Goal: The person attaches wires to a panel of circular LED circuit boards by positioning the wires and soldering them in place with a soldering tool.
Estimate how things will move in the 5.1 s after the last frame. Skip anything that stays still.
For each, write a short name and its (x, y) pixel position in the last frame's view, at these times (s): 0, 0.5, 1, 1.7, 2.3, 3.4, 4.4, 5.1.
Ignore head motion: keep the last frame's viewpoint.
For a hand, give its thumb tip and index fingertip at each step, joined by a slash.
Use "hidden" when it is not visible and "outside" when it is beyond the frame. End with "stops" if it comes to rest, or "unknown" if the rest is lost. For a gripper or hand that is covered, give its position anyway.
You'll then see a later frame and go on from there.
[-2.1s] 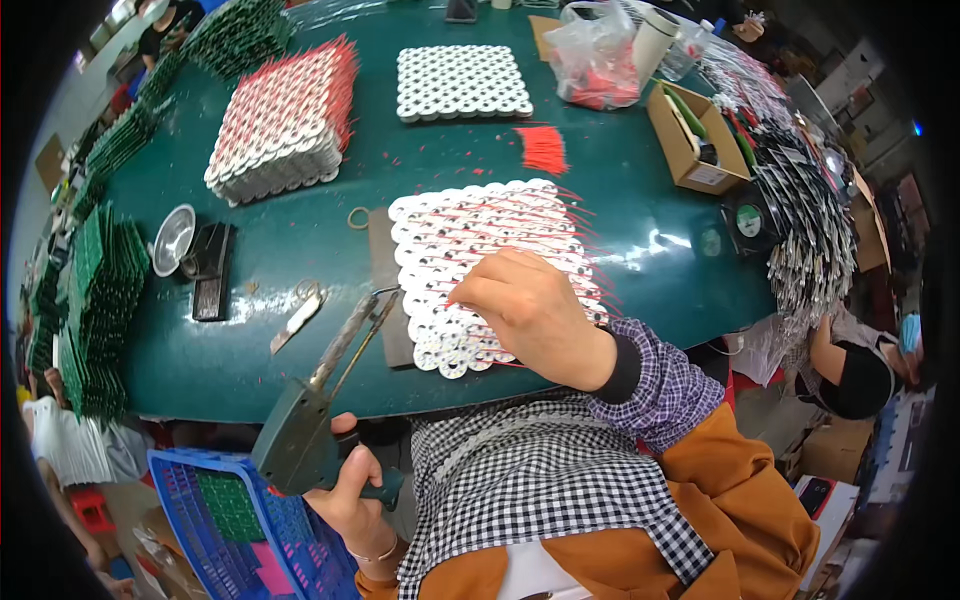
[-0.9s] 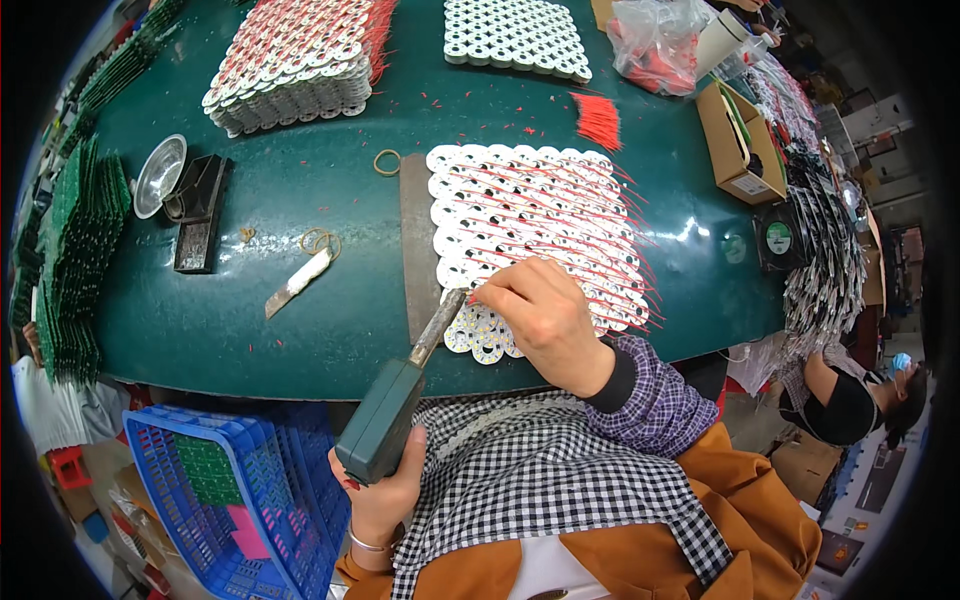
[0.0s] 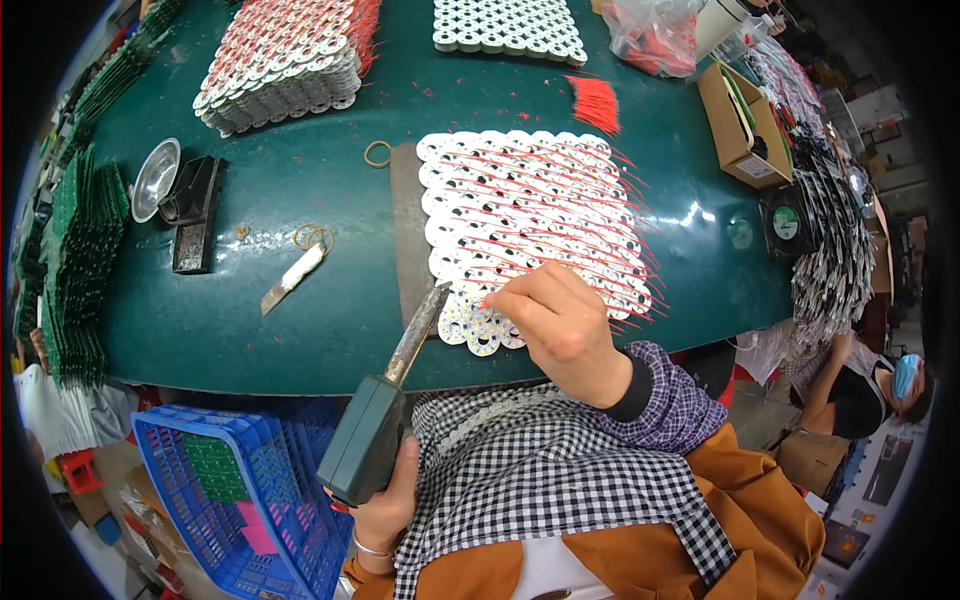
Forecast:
dark green soldering gun: (370, 420) (396, 420) (390, 423) (384, 431) (388, 432) (399, 443) (385, 456) (372, 461)
small bunch of red wires: (485, 304) (483, 306) (484, 306) (475, 319) (472, 318) (488, 334) (478, 347) (481, 344)
left hand: (403, 446)/(381, 417) (421, 449)/(408, 425) (416, 449)/(403, 429) (414, 458)/(394, 429) (414, 453)/(402, 440) (423, 464)/(410, 443) (407, 478)/(388, 455) (407, 486)/(384, 457)
right hand: (513, 316)/(501, 302) (508, 321)/(499, 308) (511, 321)/(498, 306) (506, 332)/(493, 317) (497, 330)/(491, 318) (517, 342)/(500, 333) (507, 352)/(494, 346) (507, 356)/(496, 346)

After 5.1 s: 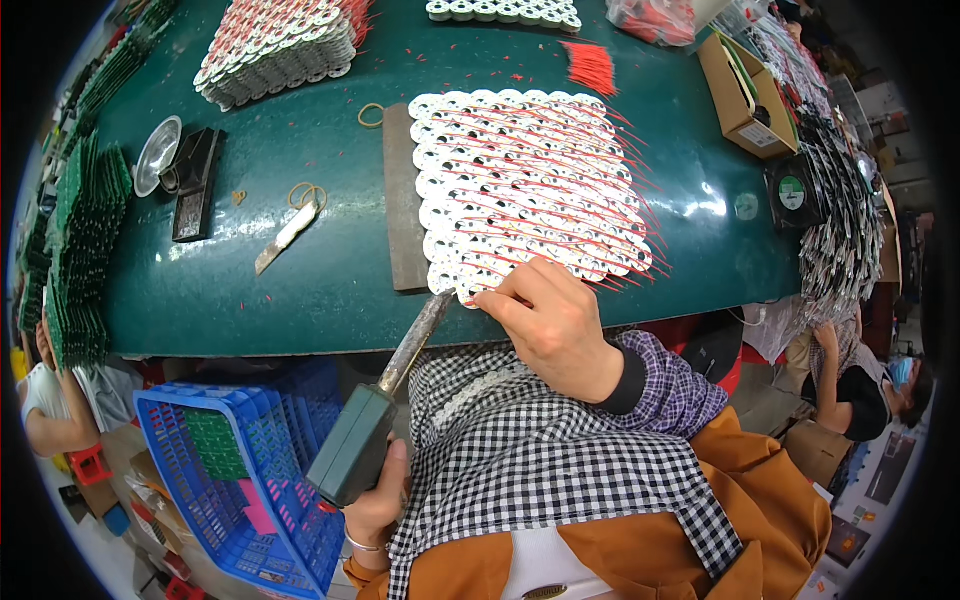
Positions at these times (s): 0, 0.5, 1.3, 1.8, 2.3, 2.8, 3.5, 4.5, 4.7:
dark green soldering gun: (363, 426) (380, 419) (315, 338) (301, 314) (301, 315) (268, 318) (282, 328) (269, 333) (272, 323)
white LED panel with red wires: (523, 187) (523, 187) (523, 187) (523, 187) (521, 198) (543, 162) outside (285, 22) (285, 22)
small bunch of red wires: (474, 300) (471, 303) (497, 286) hidden hidden hidden hidden hidden hidden
left hand: (398, 452)/(375, 422) (404, 440)/(393, 422) (367, 368)/(332, 323) (348, 339)/(334, 309) (347, 338)/(336, 306) (317, 341)/(306, 313) (322, 345)/(314, 318) (320, 339)/(312, 320) (324, 328)/(315, 309)
right hand: (501, 313)/(490, 302) (499, 309)/(488, 300) (521, 295)/(514, 281) (590, 76)/(589, 65) (586, 128)/(592, 98) (624, 71)/(608, 52) outside outside (583, 45)/(580, 36)

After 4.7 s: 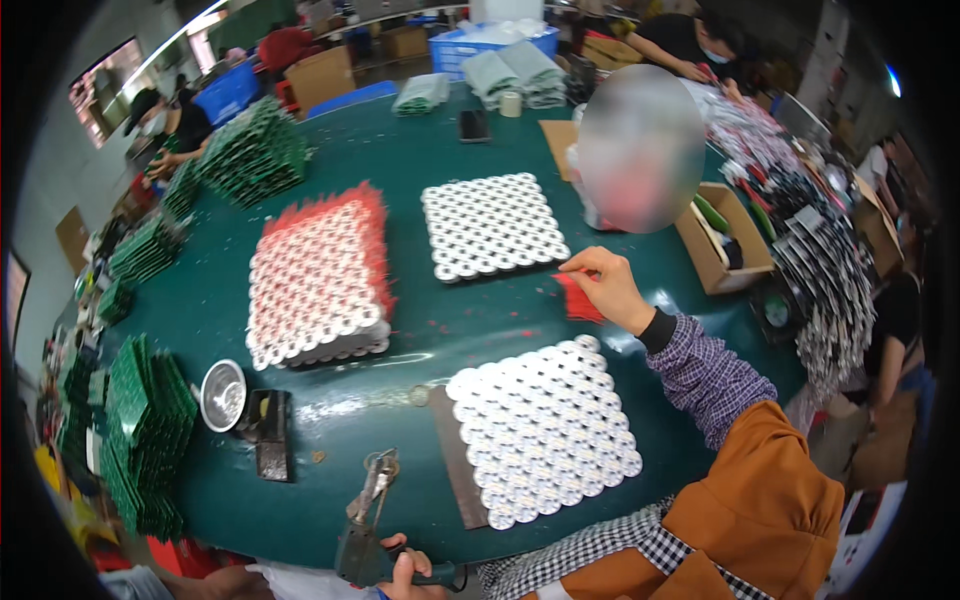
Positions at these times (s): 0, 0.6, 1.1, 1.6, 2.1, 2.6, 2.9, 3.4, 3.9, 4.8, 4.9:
dark green soldering gun: (362, 547) (412, 505) (444, 439) (452, 405) (441, 399) (433, 395) (474, 411) (506, 418) (514, 416) (497, 434) (500, 435)
small bunch of red wires: hidden hidden hidden hidden hidden (590, 337) (577, 348) (578, 349) (580, 350) (576, 358) (576, 358)
left hand: (406, 550)/(394, 535) (463, 543)/(437, 521) (468, 507)/(454, 485) (511, 465)/(484, 436) (406, 375)/(412, 367) (481, 434)/(456, 404) (514, 442)/(480, 408) (525, 446)/(514, 423) (534, 442)/(523, 430) (522, 459)/(504, 437) (523, 461)/(507, 439)
right hand: (566, 275)/(563, 267) (559, 300)/(556, 296) (558, 295)/(561, 292) (607, 316)/(609, 312) (586, 344)/(588, 336) (603, 348)/(597, 341) (596, 359)/(587, 348) (593, 362)/(588, 347) (592, 362)/(588, 348) (593, 369)/(589, 357) (594, 370)/(589, 356)

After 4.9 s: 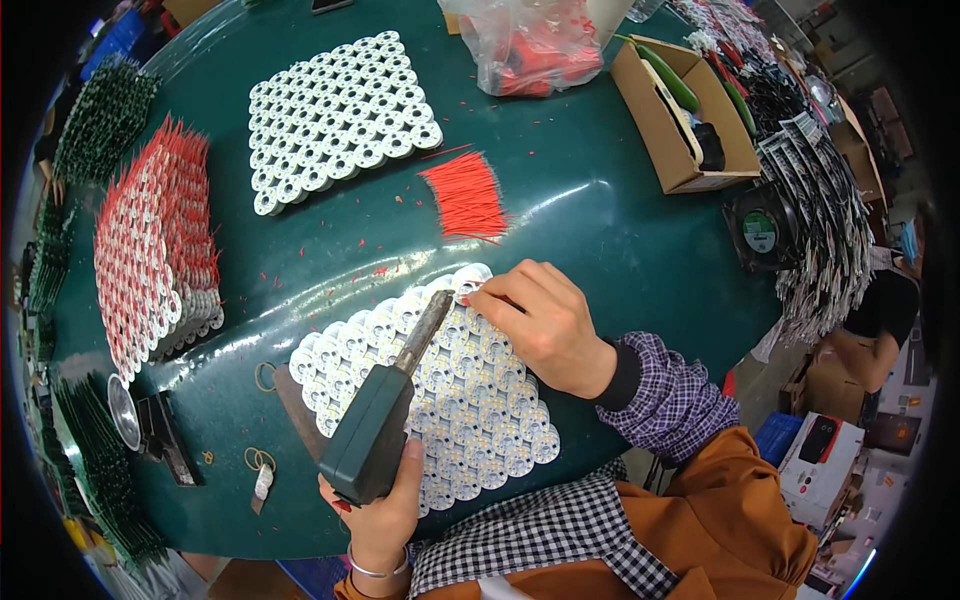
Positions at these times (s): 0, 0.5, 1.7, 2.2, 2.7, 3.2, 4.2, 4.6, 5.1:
dark green soldering gun: (374, 417) (382, 415) (382, 415) (366, 436) (395, 428) (392, 430) (394, 442) (387, 449) (397, 443)
small bunch of red wires: (465, 300) (465, 301) (467, 299) (488, 315) (484, 313) (486, 312) (484, 329) stops
left hand: (408, 447)/(383, 422) (419, 444)/(399, 434) (418, 444)/(398, 432) (403, 461)/(374, 435) (425, 458)/(406, 438) (428, 458)/(409, 448) (427, 468)/(406, 453) (422, 475)/(403, 462) (431, 467)/(411, 462)
right hand: (494, 317)/(485, 298) (493, 315)/(481, 299) (493, 316)/(486, 300) (512, 329)/(502, 310) (513, 332)/(502, 311) (514, 330)/(505, 311) (509, 340)/(496, 327) stops

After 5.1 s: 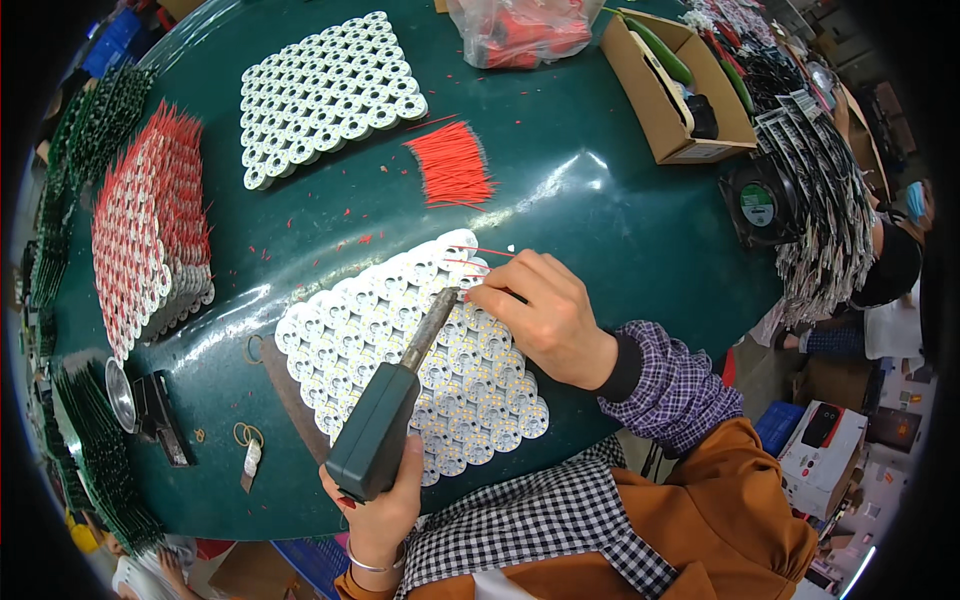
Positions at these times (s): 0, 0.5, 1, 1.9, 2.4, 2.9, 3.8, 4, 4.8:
dark green soldering gun: (381, 415) (364, 428) (385, 429) (388, 437) (383, 439) (400, 428) (390, 440) stops
small bunch of red wires: (466, 295) (469, 295) (485, 308) (484, 308) (484, 318) (487, 309) (479, 323) stops
left hand: (416, 440)/(395, 435) (400, 450)/(379, 436) (415, 457)/(392, 430) (421, 462)/(404, 446) (411, 463)/(390, 439) (436, 453)/(418, 449) (416, 467)/(395, 444) (420, 467)/(401, 445) (430, 466)/(415, 460)
right hand: (495, 308)/(481, 293) (497, 308)/(482, 293) (512, 325)/(499, 308) (512, 326)/(503, 309) (507, 333)/(500, 318) (510, 326)/(502, 308) (507, 339)/(497, 323) stops

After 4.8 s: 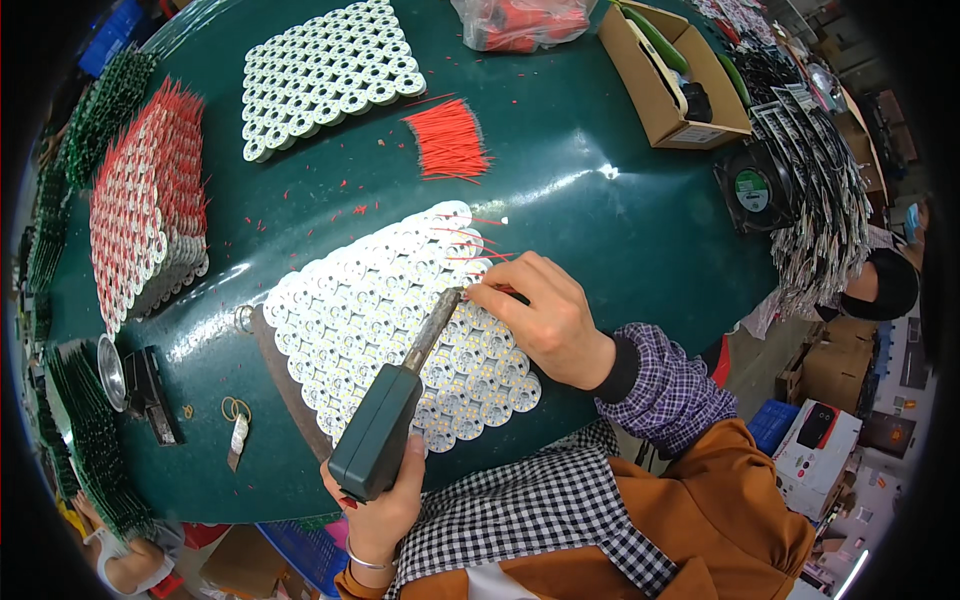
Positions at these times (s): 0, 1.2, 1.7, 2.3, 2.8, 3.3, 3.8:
dark green soldering gun: (384, 415) (370, 422) (374, 432) (396, 427) (372, 440) (380, 441) (390, 438)
small bunch of red wires: (468, 292) (466, 294) (487, 310) (485, 308) (485, 306) (483, 321) (482, 319)
left hand: (418, 442)/(403, 437) (400, 447)/(383, 432) (402, 458)/(381, 432) (435, 455)/(416, 447) (410, 462)/(387, 439) (410, 469)/(385, 440) (424, 463)/(407, 450)
right hand: (495, 309)/(484, 292) (491, 309)/(478, 291) (509, 329)/(500, 307) (507, 325)/(498, 305) (507, 322)/(499, 304) (509, 333)/(499, 321) (506, 330)/(492, 319)

